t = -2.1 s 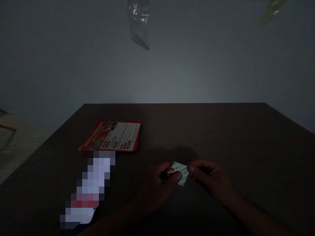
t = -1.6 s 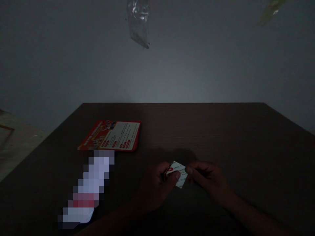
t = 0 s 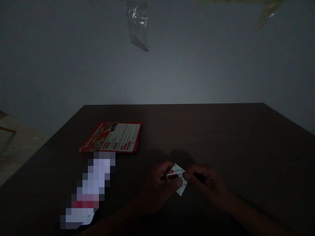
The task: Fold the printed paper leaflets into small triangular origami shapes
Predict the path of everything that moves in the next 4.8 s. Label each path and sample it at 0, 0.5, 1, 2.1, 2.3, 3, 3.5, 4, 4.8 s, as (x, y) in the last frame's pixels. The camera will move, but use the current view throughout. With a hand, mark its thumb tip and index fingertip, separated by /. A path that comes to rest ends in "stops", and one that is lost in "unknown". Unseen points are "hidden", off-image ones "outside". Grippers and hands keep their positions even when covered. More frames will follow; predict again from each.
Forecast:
folded red and white paper leaflet: (178, 178) (180, 176) (181, 173) (182, 184) (182, 184) (184, 183) (190, 196) (185, 193) (183, 195)
left hand: (182, 182)/(179, 175) (187, 199)/(177, 161) (181, 183)/(178, 166) (180, 175)/(179, 180) (182, 177)/(181, 178) (183, 182)/(181, 188) (188, 193)/(182, 196) (186, 190)/(181, 192) (186, 189)/(183, 190)
right hand: (184, 174)/(188, 186) (187, 171)/(192, 185) (192, 170)/(196, 186) (192, 182)/(202, 194) (192, 181)/(201, 194) (189, 182)/(201, 195) (187, 186)/(198, 199) (188, 183)/(199, 195) (186, 191)/(195, 202)

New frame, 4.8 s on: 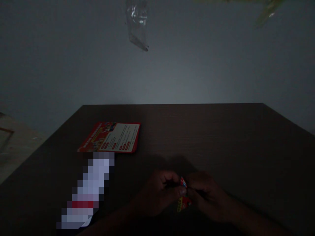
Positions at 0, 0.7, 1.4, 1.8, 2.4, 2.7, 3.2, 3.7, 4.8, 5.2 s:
folded red and white paper leaflet: (184, 196) (186, 198) (188, 203) (186, 195) (182, 183) (184, 182) (185, 180) (185, 181) (187, 181) (188, 179)
left hand: (186, 190)/(183, 192) (188, 193)/(183, 200) (189, 197)/(185, 202) (186, 189)/(184, 195) (181, 178)/(179, 185) (185, 185)/(182, 197) (186, 184)/(182, 193) (186, 186)/(185, 201) (188, 194)/(186, 178) (179, 177)/(181, 184)
right hand: (186, 193)/(195, 203) (187, 189)/(197, 199) (186, 186)/(199, 199) (187, 189)/(199, 202) (187, 189)/(190, 203) (188, 191)/(184, 206) (186, 188)/(185, 203) (193, 184)/(191, 198) (194, 172)/(193, 185) (192, 174)/(191, 182)

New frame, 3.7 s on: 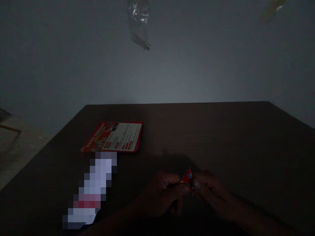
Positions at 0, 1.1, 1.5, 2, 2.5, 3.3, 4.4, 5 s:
folded red and white paper leaflet: (187, 180) (190, 180) (190, 179) (184, 177) (188, 180) (186, 180) (196, 189) (186, 193)
left hand: (189, 186)/(187, 201) (190, 193)/(189, 177) (181, 177)/(184, 183) (179, 170)/(179, 180) (184, 180)/(183, 190) (178, 174)/(181, 183) (195, 214)/(196, 188) (184, 180)/(184, 190)
right hand: (196, 184)/(193, 197) (197, 171)/(196, 185) (195, 173)/(194, 182) (191, 178)/(192, 184) (193, 175)/(198, 189) (189, 180)/(188, 187) (192, 169)/(196, 186) (186, 185)/(191, 195)

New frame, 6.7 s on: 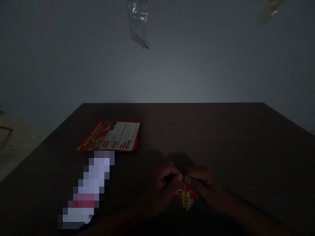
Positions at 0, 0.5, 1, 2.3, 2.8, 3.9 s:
folded red and white paper leaflet: (186, 193) (186, 193) (186, 184) (176, 159) (175, 162) (177, 168)
left hand: (182, 177)/(182, 185) (181, 175)/(181, 183) (174, 166)/(175, 174) (157, 154)/(159, 154) (157, 158)/(159, 157) (174, 177)/(179, 166)
right hand: (185, 179)/(197, 191) (185, 178)/(195, 191) (190, 169)/(193, 182) (195, 154)/(194, 157) (190, 157)/(190, 158) (189, 166)/(184, 163)

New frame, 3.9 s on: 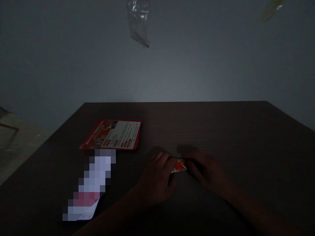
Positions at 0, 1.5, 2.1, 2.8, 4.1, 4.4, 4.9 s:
folded red and white paper leaflet: (177, 166) (180, 171) (178, 170) (181, 172) (182, 172) (183, 172) (184, 175)
left hand: (174, 175)/(179, 164) (177, 174)/(179, 174) (180, 176)/(182, 170) (180, 176)/(181, 174) (180, 175)/(182, 174) (181, 176)/(181, 175) (183, 177)/(186, 177)
right hand: (189, 164)/(184, 161) (188, 174)/(184, 174) (189, 173)/(185, 174) (188, 175)/(185, 173) (190, 176)/(186, 175) (190, 176)/(187, 174) (190, 179)/(185, 178)

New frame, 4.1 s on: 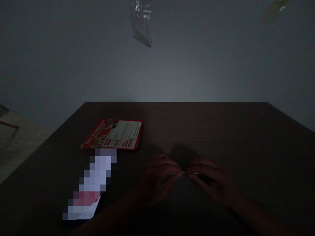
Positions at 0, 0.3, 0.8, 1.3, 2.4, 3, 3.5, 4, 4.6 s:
left hand: (182, 176)/(184, 175) (183, 177)/(183, 176) (185, 178)/(188, 178) (183, 176)/(186, 176) (179, 167)/(179, 173) (183, 175)/(181, 165) (185, 183)/(183, 165) (183, 181)/(183, 165) (183, 171)/(183, 171)
right hand: (192, 176)/(188, 175) (192, 176)/(189, 175) (192, 180)/(187, 178) (192, 178)/(186, 177) (186, 171)/(184, 166) (187, 171)/(185, 163) (187, 169)/(187, 160) (188, 168)/(186, 163) (187, 171)/(186, 172)

